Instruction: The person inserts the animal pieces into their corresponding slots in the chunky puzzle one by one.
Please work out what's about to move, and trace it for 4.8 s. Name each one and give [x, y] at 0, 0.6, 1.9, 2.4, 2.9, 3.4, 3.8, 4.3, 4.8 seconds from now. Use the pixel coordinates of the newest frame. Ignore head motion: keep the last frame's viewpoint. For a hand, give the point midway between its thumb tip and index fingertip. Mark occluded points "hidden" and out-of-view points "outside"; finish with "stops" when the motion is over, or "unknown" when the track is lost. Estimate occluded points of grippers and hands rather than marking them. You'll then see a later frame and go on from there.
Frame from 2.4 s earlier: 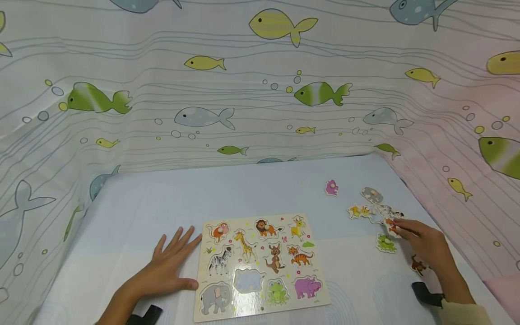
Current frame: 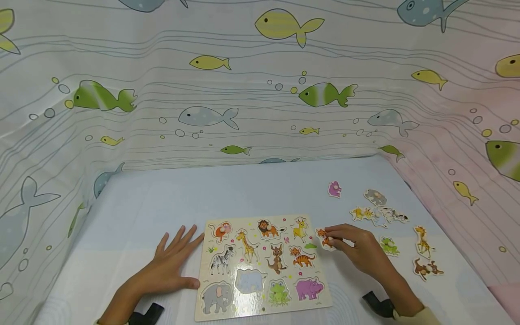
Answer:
orange tiger puzzle piece: [327, 240] [313, 246] [301, 255] stops
right hand: [324, 240] [311, 247] [297, 254] [296, 257] stops

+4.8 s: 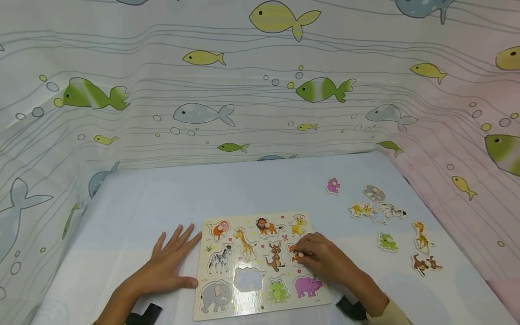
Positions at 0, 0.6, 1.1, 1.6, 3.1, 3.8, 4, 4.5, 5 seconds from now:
right hand: [292, 258] [304, 242] [356, 232] [419, 237] [428, 256] [424, 259] [423, 259] [426, 259] [431, 260]

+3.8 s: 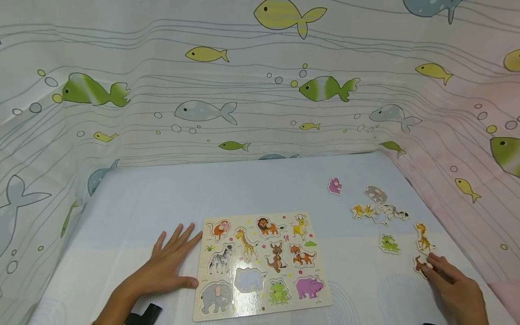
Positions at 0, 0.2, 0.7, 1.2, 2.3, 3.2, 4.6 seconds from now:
brown kangaroo puzzle piece: [425, 266] [424, 267] [425, 267] [426, 267] [418, 258] [343, 244] [286, 257]
right hand: [426, 261] [425, 261] [428, 261] [433, 262] [417, 248] [338, 241] [280, 251]

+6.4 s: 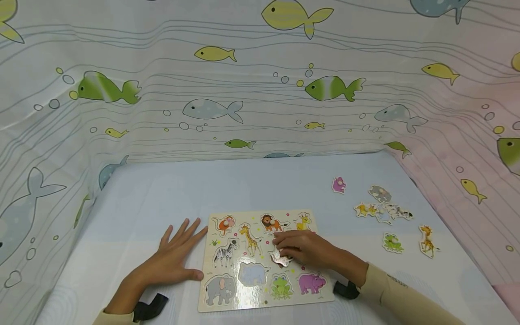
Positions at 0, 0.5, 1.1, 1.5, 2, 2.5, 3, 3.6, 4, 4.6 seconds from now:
right hand: [274, 254] [274, 254] [273, 255] [272, 255] [274, 253] [296, 239] [353, 224] [417, 222] [445, 226] [437, 233]

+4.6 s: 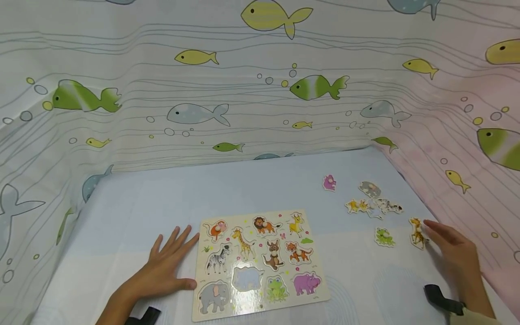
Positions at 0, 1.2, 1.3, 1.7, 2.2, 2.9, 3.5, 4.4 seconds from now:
yellow giraffe puzzle piece: [418, 234] [417, 232] [417, 232] [416, 232] [416, 232] [419, 231] [404, 224] [344, 214]
right hand: [425, 224] [417, 227] [418, 226] [418, 226] [419, 228] [422, 227] [403, 217] [338, 210]

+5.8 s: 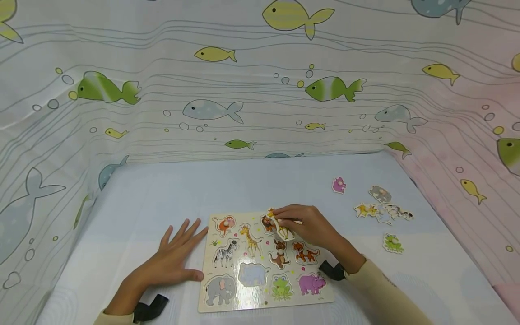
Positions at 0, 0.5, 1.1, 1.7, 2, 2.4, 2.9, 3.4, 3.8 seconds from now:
yellow giraffe puzzle piece: [280, 226] [265, 230] [253, 240] stops
right hand: [272, 223] [256, 228] [245, 236] [243, 238] stops

